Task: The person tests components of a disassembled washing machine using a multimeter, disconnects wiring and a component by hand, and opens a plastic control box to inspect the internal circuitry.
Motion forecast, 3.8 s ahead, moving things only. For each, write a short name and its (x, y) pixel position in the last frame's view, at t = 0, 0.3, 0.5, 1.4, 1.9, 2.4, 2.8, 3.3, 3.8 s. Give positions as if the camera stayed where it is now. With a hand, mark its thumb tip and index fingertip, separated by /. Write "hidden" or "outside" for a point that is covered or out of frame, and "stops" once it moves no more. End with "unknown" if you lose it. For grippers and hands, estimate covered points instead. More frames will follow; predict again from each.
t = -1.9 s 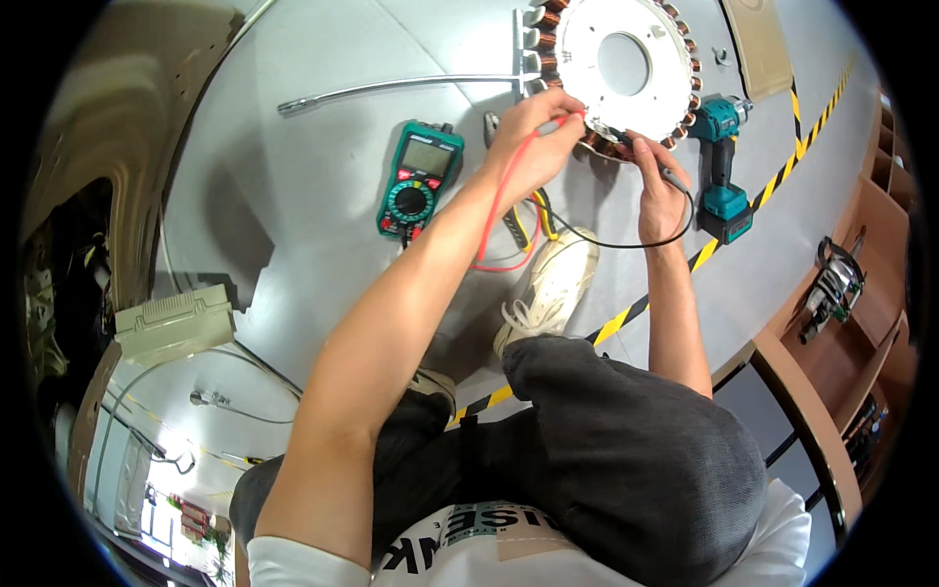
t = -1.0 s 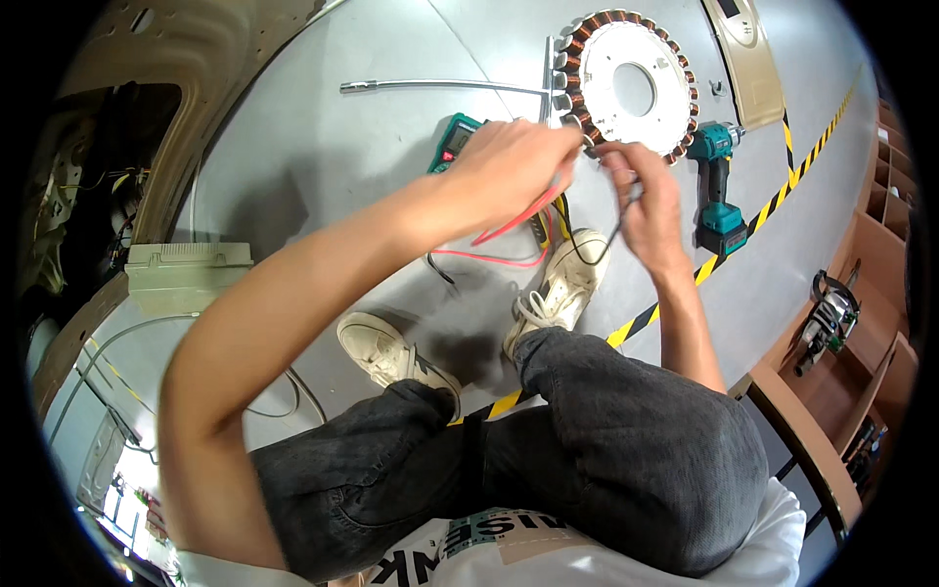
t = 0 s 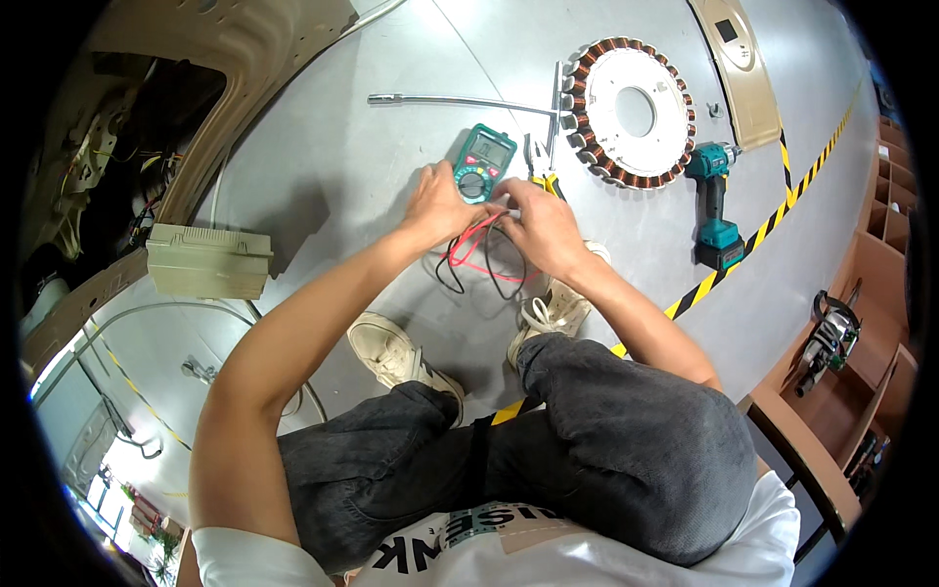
green digital multimeter: (481, 164) (486, 160) (478, 143) (475, 80) outside outside outside stops
red and black test probes with leads: (502, 214) (543, 195) (532, 195) (601, 104) outside (651, 12) (642, 38) (546, 41) (546, 41)
beige plastic control box: (208, 261) (208, 261) (208, 261) (208, 261) (208, 261) (208, 261) (208, 261) (215, 254) (229, 239)
left hand: (492, 213)/(448, 174) (480, 211)/(455, 166) (473, 185)/(447, 149) (510, 121)/(466, 102) outside (569, 16)/outside (459, 144)/(447, 129) (188, 281)/(184, 298) (174, 261)/(188, 273)
right hand: (501, 215)/(503, 199) (498, 200)/(495, 188) (483, 184)/(492, 179) (605, 94)/(595, 97) outside outside (661, 28)/(666, 22) (524, 24)/(511, 9) (430, 115)/(421, 94)

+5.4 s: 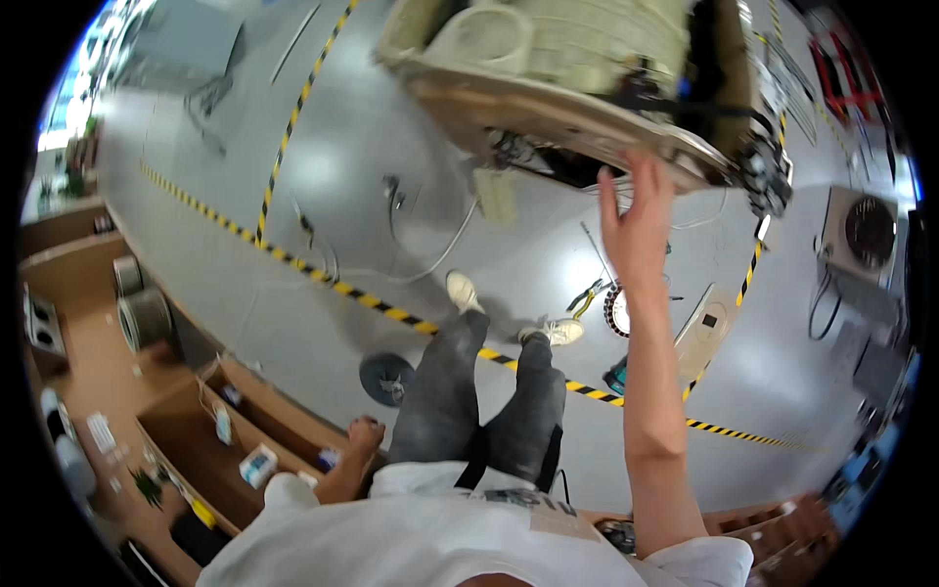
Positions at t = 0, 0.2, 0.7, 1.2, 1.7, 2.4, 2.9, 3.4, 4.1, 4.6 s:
left hand: (381, 426)/(375, 426) (366, 430)/(362, 430) (317, 367)/(317, 369) (231, 211)/(233, 215) (226, 94)/(227, 102) outside outside/(399, 3) outside stops
right hand: (607, 180)/(623, 159) (536, 102)/(555, 76) (527, 142)/(560, 93) (527, 194)/(553, 130) (401, 278)/(440, 298) (360, 12)/(367, 20) outside outside outside outside

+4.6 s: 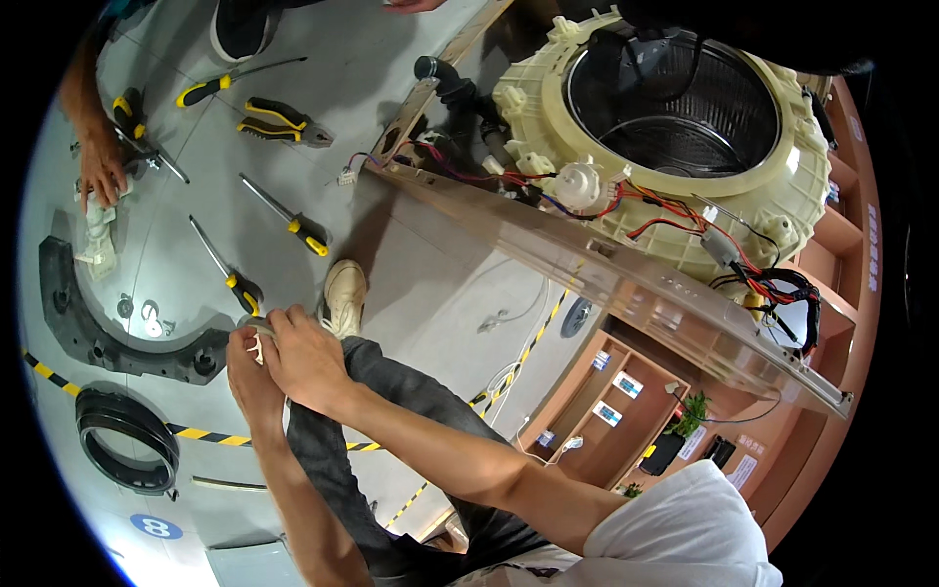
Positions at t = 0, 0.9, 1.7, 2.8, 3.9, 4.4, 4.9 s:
white round pressure switch: (578, 186) (578, 186) (560, 182) (627, 381) (651, 424) (665, 418) (677, 423)
left hand: (265, 339)/(254, 332) (272, 332)/(260, 325) (585, 213)/(560, 163) (630, 303)/(627, 352) (644, 425)/(666, 386) (652, 425)/(661, 373) (674, 446)/(678, 363)
right hand: (270, 339)/(277, 325) (293, 361)/(290, 340) (419, 433)/(417, 421) (655, 462)/(654, 439) (681, 405)/(670, 382) (681, 414)/(682, 383) (690, 412)/(690, 391)

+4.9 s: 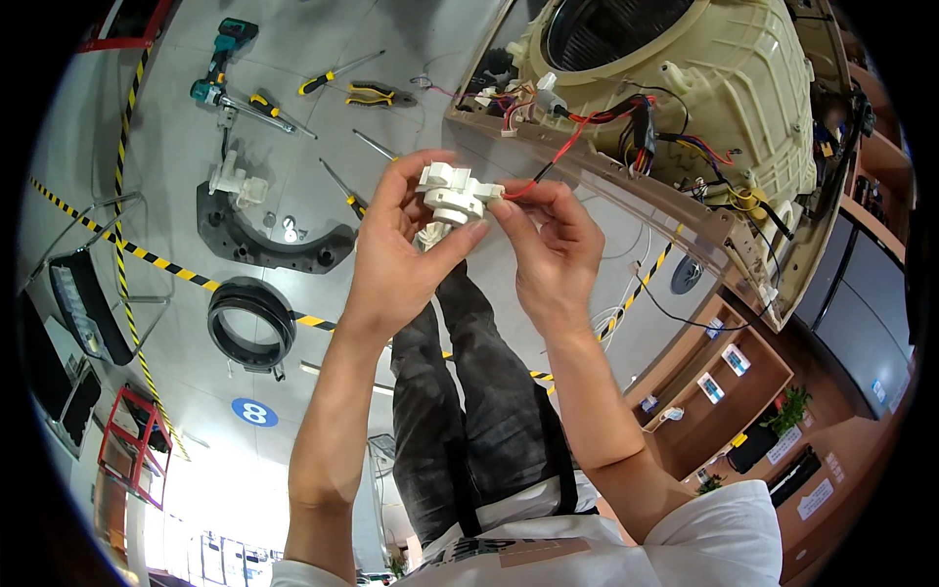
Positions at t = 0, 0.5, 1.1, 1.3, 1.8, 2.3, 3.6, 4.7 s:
white round pressure switch: (453, 195) (438, 184) (403, 85) (387, 81) (398, 117) (426, 143) (433, 151) (425, 164)
left hand: (480, 229)/(442, 155) (472, 207)/(435, 153) (456, 74)/(420, 36) (432, 72)/(405, 37) (439, 132)/(414, 76) (440, 163)/(428, 148) (472, 165)/(474, 136) (466, 174)/(471, 158)
right hand: (496, 206)/(504, 195) (487, 187)/(498, 176) (489, 94)/(490, 80) (470, 131)/(477, 110) (483, 156)/(502, 122) (480, 153)/(492, 121) (491, 155)/(473, 158) (478, 159)/(464, 168)

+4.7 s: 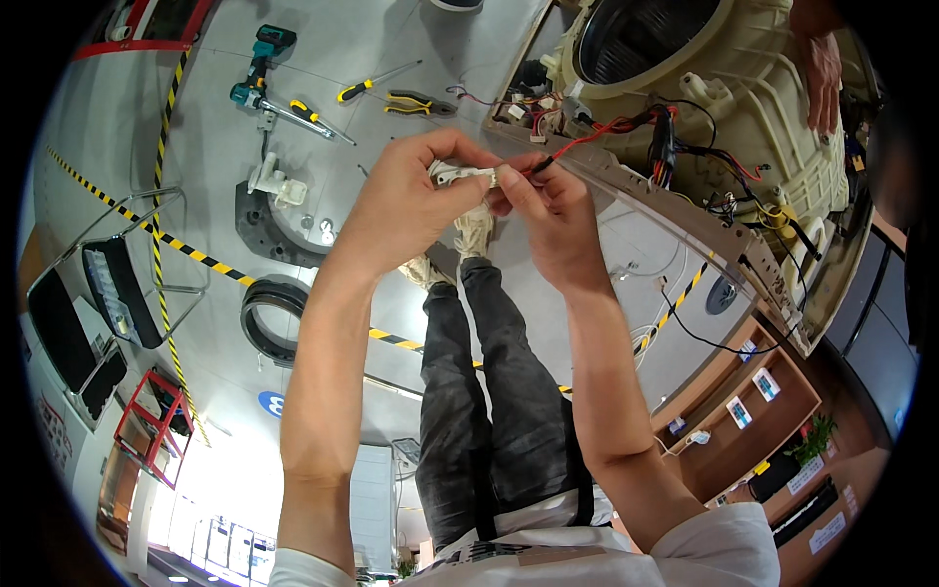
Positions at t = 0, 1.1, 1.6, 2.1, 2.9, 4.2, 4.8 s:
white round pressure switch: (458, 175) (446, 166) (451, 144) (458, 138) (453, 140) (537, 80) (512, 89)
left hand: (490, 185)/(496, 170) (456, 122)/(481, 140) (445, 81)/(484, 127) (493, 110)/(491, 138) (481, 128)/(484, 146) (543, 64)/(541, 79) (445, 255)/(454, 255)
right hand: (503, 171)/(491, 179) (513, 176)/(501, 146) (504, 152)/(503, 133) (505, 158)/(507, 144) (494, 160)/(507, 153) (527, 336)/(524, 306) (511, 367)/(511, 351)

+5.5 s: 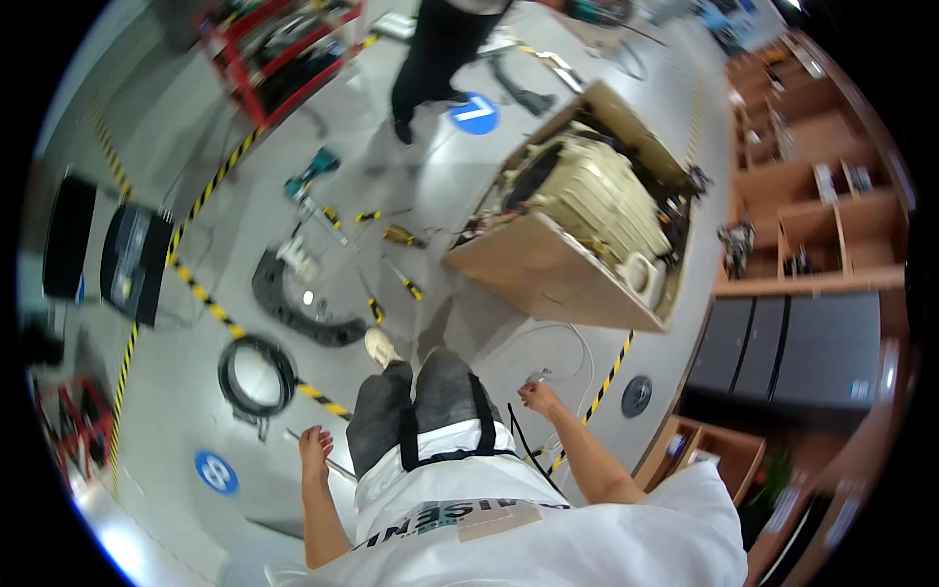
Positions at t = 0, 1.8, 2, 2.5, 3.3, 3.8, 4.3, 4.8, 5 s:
right hand: (519, 393)/(521, 396) (492, 481)/(491, 481) (508, 490)/(506, 490) (523, 442)/(520, 442) (548, 265)/(558, 249) (549, 223)/(552, 226) (562, 232)/(564, 248) stops

